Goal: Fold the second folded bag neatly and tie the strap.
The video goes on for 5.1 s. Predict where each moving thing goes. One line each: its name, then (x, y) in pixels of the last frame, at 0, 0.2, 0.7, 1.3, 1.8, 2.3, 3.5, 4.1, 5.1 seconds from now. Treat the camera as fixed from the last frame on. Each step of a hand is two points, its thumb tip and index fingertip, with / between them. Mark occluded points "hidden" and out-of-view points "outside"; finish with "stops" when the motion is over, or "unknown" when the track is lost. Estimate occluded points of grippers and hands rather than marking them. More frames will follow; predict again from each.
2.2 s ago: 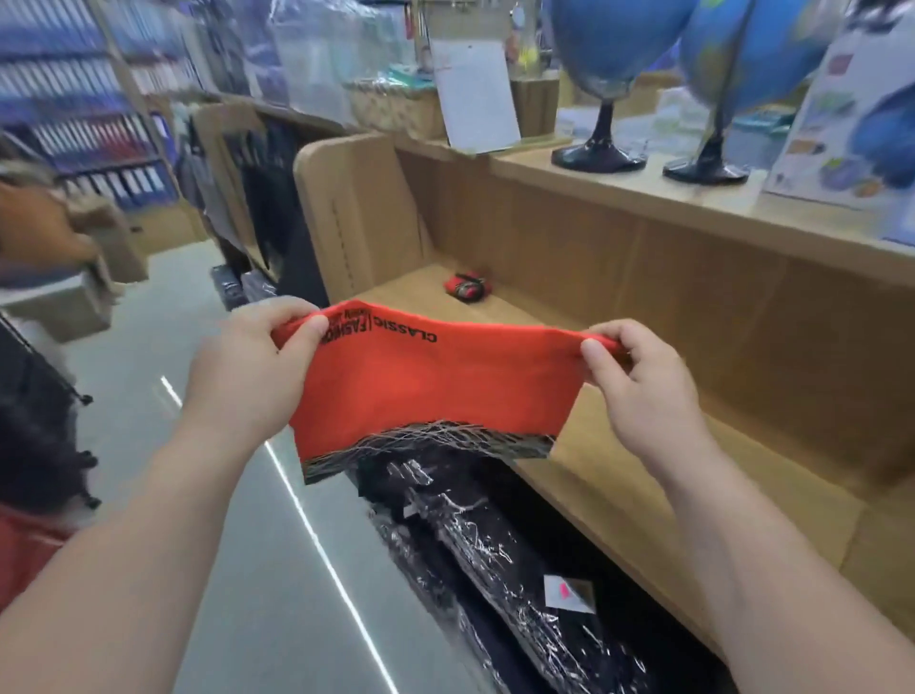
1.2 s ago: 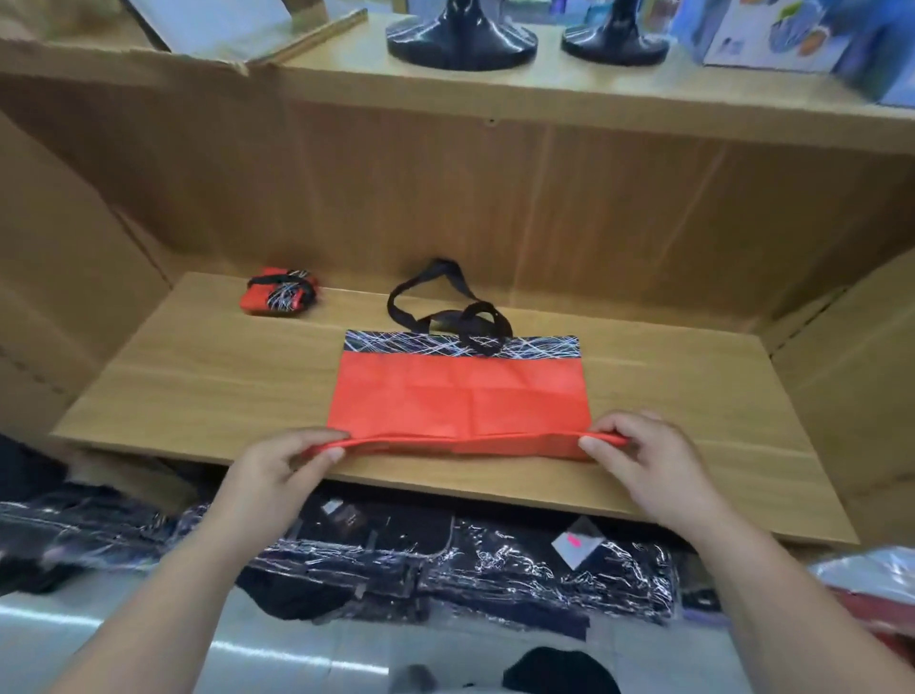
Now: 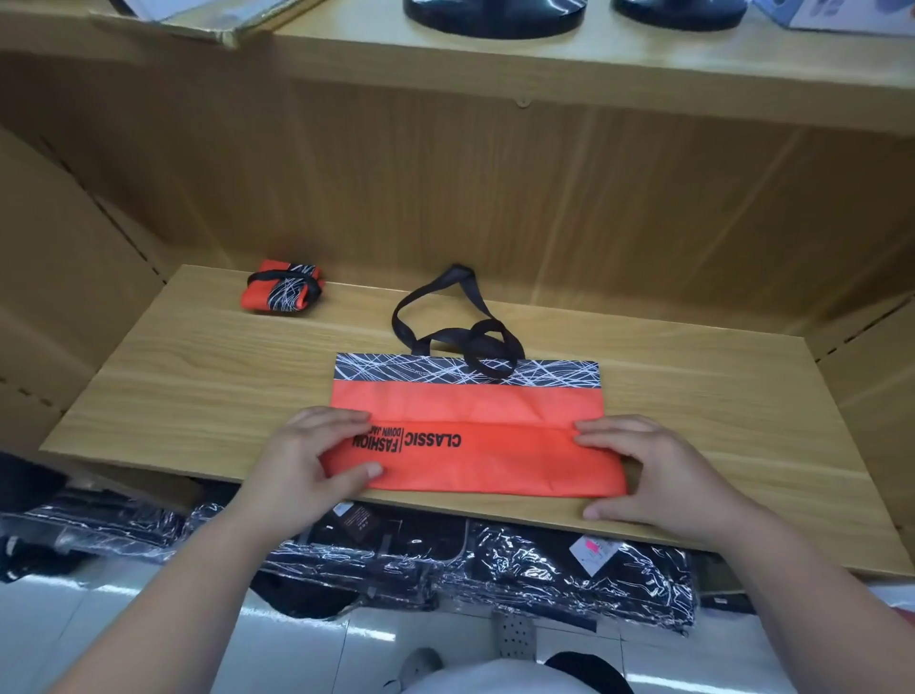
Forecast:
red tote bag with black straps: (469, 425) (466, 426) (462, 412) (452, 441) (461, 453) (465, 458) (430, 451) (441, 421) (495, 418)
left hand: (379, 467)/(373, 430) (361, 491)/(369, 441) (341, 394)/(344, 399) (342, 416)/(367, 397) (395, 455)/(383, 425) (393, 463)/(379, 428) (369, 455)/(319, 406) (354, 368)/(367, 357) (559, 475)/(523, 434)
right hand: (584, 521)/(570, 440) (584, 495)/(571, 444) (576, 401)/(600, 436) (500, 439)/(473, 411) (466, 404)/(461, 351) (532, 296)/(531, 281) (455, 491)/(436, 437) (468, 449)/(448, 418) (557, 446)/(536, 415)

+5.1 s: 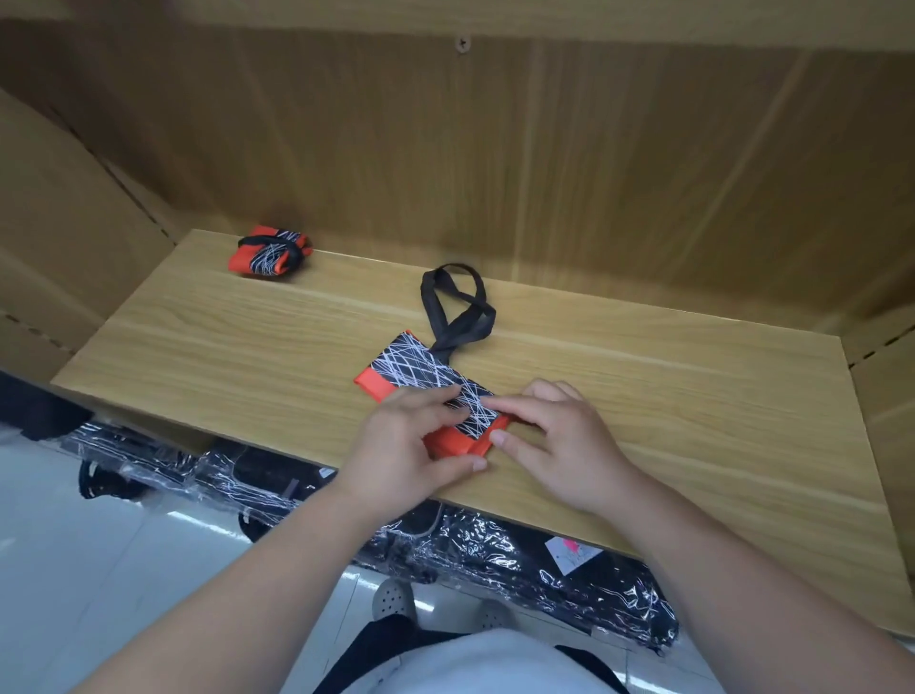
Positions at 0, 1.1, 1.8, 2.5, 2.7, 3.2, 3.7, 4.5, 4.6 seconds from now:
red tote bag with black straps: (432, 393) (451, 436) (449, 424) (446, 413) (426, 381) (387, 400) (380, 349) (411, 390) (391, 353)
left hand: (486, 459)/(468, 414) (448, 509)/(460, 451) (430, 402)/(425, 386) (438, 383)/(423, 341) (416, 352)/(415, 329) (381, 365)/(380, 338) (377, 311)/(371, 287) (402, 358)/(406, 325) (380, 320)/(378, 289)
right hand: (491, 430)/(479, 395) (471, 515)/(480, 461) (455, 395)/(465, 393) (456, 379)/(465, 376) (460, 444)/(471, 336) (526, 404)/(549, 430) (536, 329)/(538, 388) (573, 285)/(531, 335) (526, 348)/(505, 385)

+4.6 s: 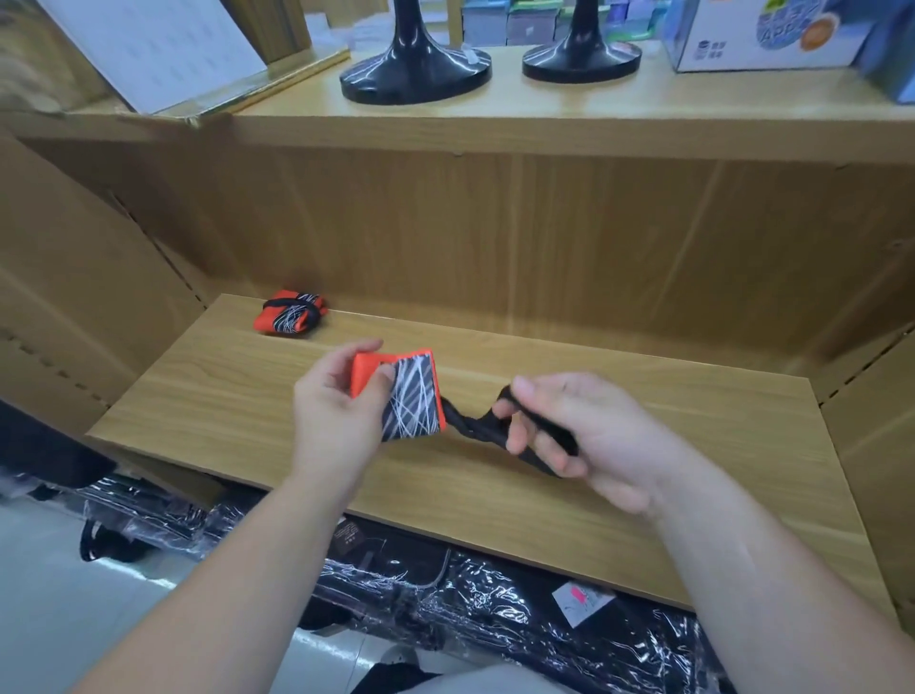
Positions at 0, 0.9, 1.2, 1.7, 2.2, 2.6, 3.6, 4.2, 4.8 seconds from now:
red tote bag with black straps: (400, 395) (434, 456) (443, 457) (439, 461) (447, 455) (437, 440) (468, 415) (478, 425) (491, 423)
left hand: (390, 368)/(389, 342) (437, 434)/(417, 405) (436, 444)/(460, 440) (444, 437)/(442, 461) (434, 423)/(440, 447) (424, 407)/(434, 430) (448, 381)/(453, 360) (457, 365)/(469, 377) (465, 369)/(487, 362)
right hand: (513, 386)/(499, 421) (480, 437)/(489, 463) (472, 433)/(484, 452) (465, 454)/(464, 453) (489, 433)/(477, 442) (478, 427)/(469, 434) (501, 388)/(493, 415) (489, 349)/(477, 384) (500, 352)/(488, 371)

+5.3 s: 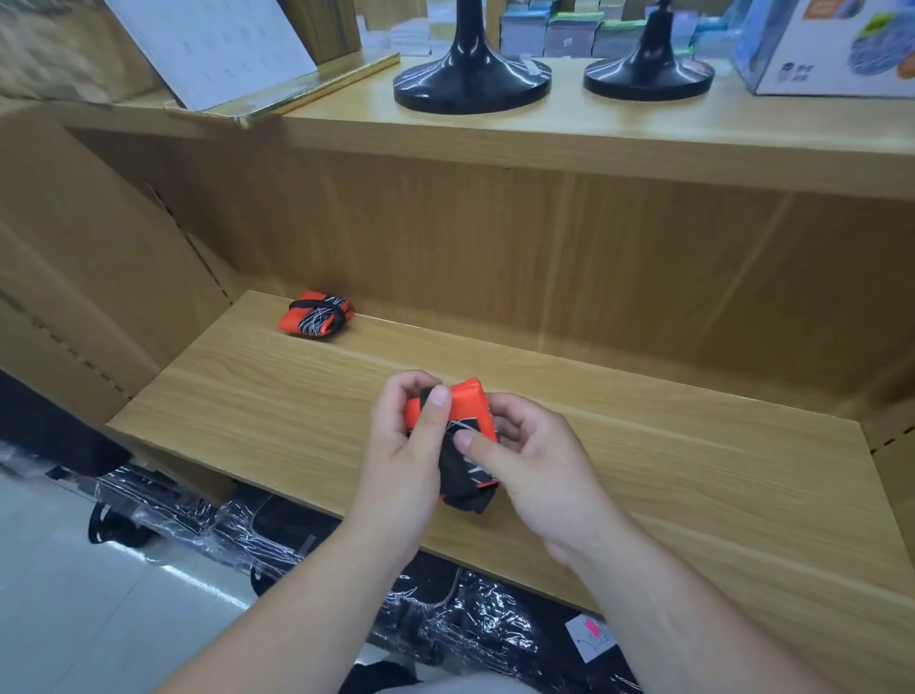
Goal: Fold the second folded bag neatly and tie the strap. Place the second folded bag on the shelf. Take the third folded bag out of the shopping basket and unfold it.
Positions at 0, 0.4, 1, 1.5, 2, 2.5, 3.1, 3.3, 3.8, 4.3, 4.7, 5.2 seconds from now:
red tote bag with black straps: (460, 441) (410, 398) (398, 336) (381, 332) stops
left hand: (450, 387)/(451, 385) (389, 373)/(390, 365) (297, 319)/(312, 300) (317, 336)/(326, 312) (333, 334)/(341, 300) outside outside outside outside outside outside outside
right hand: (457, 438)/(457, 404) (411, 419)/(433, 386) (402, 332)/(436, 314) (367, 351)/(377, 324) (404, 378)/(434, 355) outside unknown

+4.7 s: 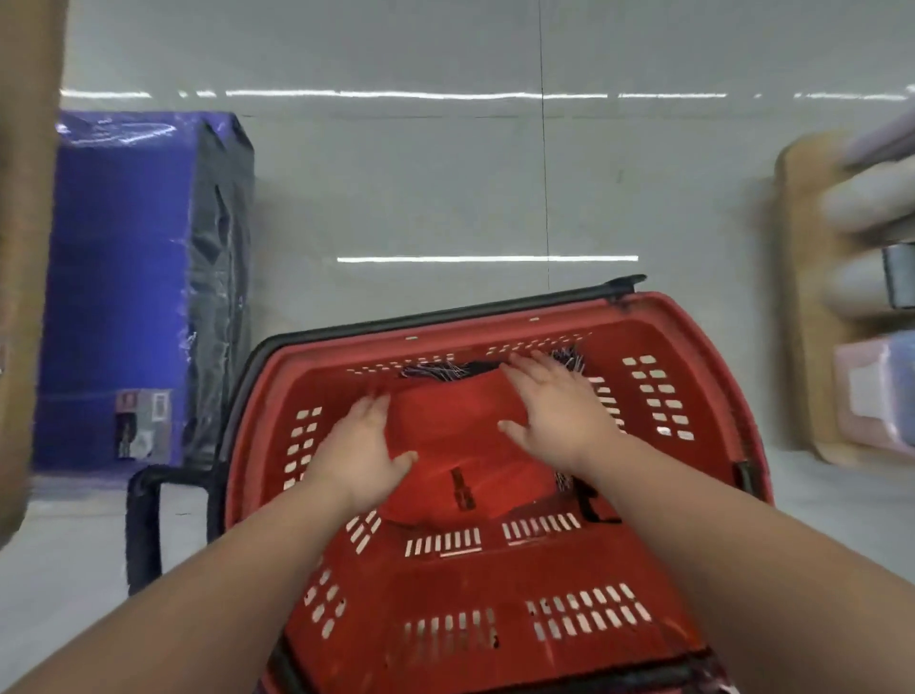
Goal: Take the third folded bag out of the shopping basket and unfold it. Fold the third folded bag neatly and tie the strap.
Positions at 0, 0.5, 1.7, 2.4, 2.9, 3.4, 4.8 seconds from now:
red tote bag with black straps: (460, 444) (453, 471) hidden hidden hidden hidden hidden
left hand: (416, 448)/(383, 388) (401, 465)/(388, 436) unknown
right hand: (496, 419)/(502, 358) (505, 443)/(512, 446) unknown

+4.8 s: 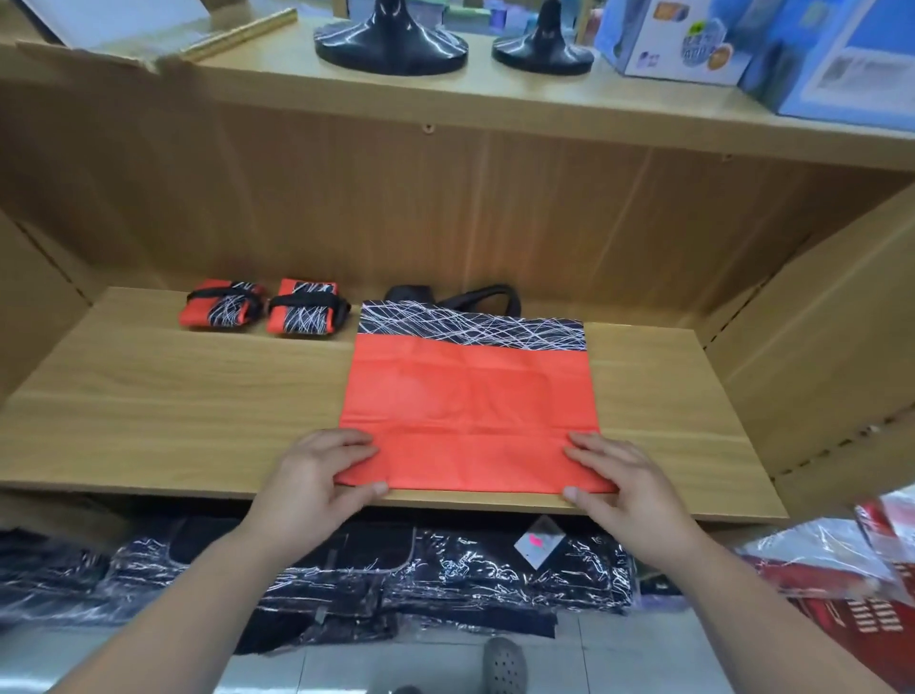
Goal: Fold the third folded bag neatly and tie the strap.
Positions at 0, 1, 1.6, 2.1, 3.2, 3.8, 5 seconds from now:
red tote bag with black straps: (470, 401) (475, 421) (479, 441) (480, 430) (464, 429) (448, 430) (500, 429)
left hand: (385, 489)/(377, 453) (376, 420)/(364, 414) (390, 459)/(382, 449) (387, 509)/(386, 465) (390, 414)/(360, 401) (344, 410)/(327, 381) (542, 483)/(522, 438)
right hand: (565, 491)/(563, 447) (562, 439)/(573, 431) (572, 495)/(572, 446) (584, 472)/(583, 438) (500, 451)/(479, 422) (458, 483)/(447, 426) (557, 445)/(534, 410)

